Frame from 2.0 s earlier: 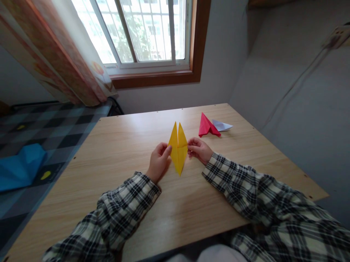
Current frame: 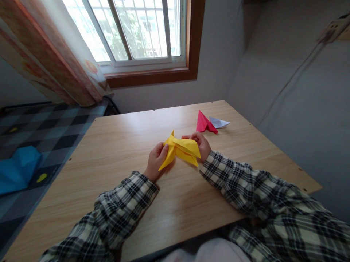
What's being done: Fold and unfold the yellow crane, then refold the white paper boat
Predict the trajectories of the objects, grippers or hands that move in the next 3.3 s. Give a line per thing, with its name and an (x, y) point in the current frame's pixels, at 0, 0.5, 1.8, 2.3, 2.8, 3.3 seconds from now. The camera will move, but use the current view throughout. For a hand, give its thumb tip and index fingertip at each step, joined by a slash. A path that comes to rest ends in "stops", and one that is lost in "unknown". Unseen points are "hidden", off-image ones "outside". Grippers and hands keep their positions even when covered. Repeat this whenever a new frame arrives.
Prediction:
left hand: (170, 146)/(171, 150) (165, 143)/(165, 148) (174, 150)/(174, 153) (172, 150)/(171, 147) (181, 157)/(176, 148) (175, 151)/(175, 150)
right hand: (185, 145)/(191, 141) (187, 144)/(186, 144) (184, 144)/(186, 145) (185, 144)/(188, 148) stops

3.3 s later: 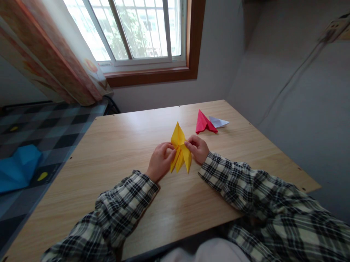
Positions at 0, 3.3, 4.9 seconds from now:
right hand: (185, 142)/(188, 147) (186, 133)/(188, 137) (187, 134)/(187, 136)

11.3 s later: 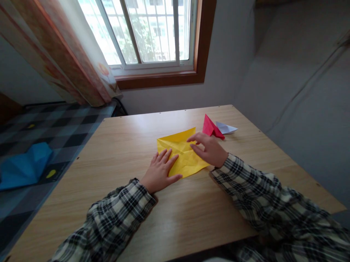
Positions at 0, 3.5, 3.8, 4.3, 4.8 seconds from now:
yellow origami paper: (182, 153) (137, 137) stops
red paper airplane sheet: (211, 127) (211, 127) (209, 127) (194, 135) (184, 153)
right hand: (191, 146)/(186, 144) (213, 136)/(213, 124) (215, 132)/(212, 126) (201, 143)/(200, 140) (190, 158)/(189, 147)

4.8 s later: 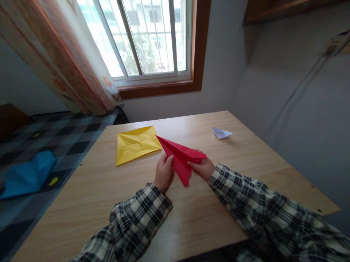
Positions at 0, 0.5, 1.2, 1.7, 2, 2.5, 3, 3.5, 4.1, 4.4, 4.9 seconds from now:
red paper airplane sheet: (180, 157) (179, 164) (182, 172) (184, 177) (188, 170) (192, 165) (191, 165) (185, 163) (184, 162) (185, 163) (185, 166)
right hand: (187, 162)/(187, 152) (193, 155)/(193, 148) (194, 161)/(192, 154) (194, 159)/(191, 155) (196, 157)/(194, 153) (198, 153)/(196, 150) (198, 153)/(196, 149) (198, 153)/(197, 150) (198, 149)/(199, 145) (196, 151)/(200, 152) (198, 152)/(201, 153)

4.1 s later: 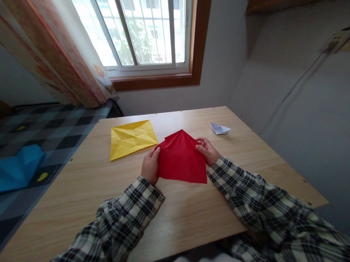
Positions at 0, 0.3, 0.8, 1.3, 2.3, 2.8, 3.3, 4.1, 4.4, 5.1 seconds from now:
red paper airplane sheet: (182, 158) (182, 159) (182, 162) (184, 168) (178, 174) (178, 174) (181, 173) (185, 172) (189, 170) (188, 166)
left hand: (162, 147)/(165, 149) (164, 148)/(167, 149) (163, 147)/(166, 148) (171, 151)/(168, 153) (154, 147)/(152, 148) (153, 147)/(152, 148) (162, 147)/(158, 147) (158, 146)/(158, 148) (163, 150)/(165, 148) (166, 153)/(170, 149)
right hand: (196, 145)/(197, 141) (194, 147)/(197, 148) (195, 148)/(198, 149) (194, 152)/(199, 153) (199, 148)/(202, 147) (193, 151)/(191, 146) (194, 150)/(194, 148) (198, 145)/(195, 144) (199, 143)/(196, 143) (200, 140)/(197, 143)

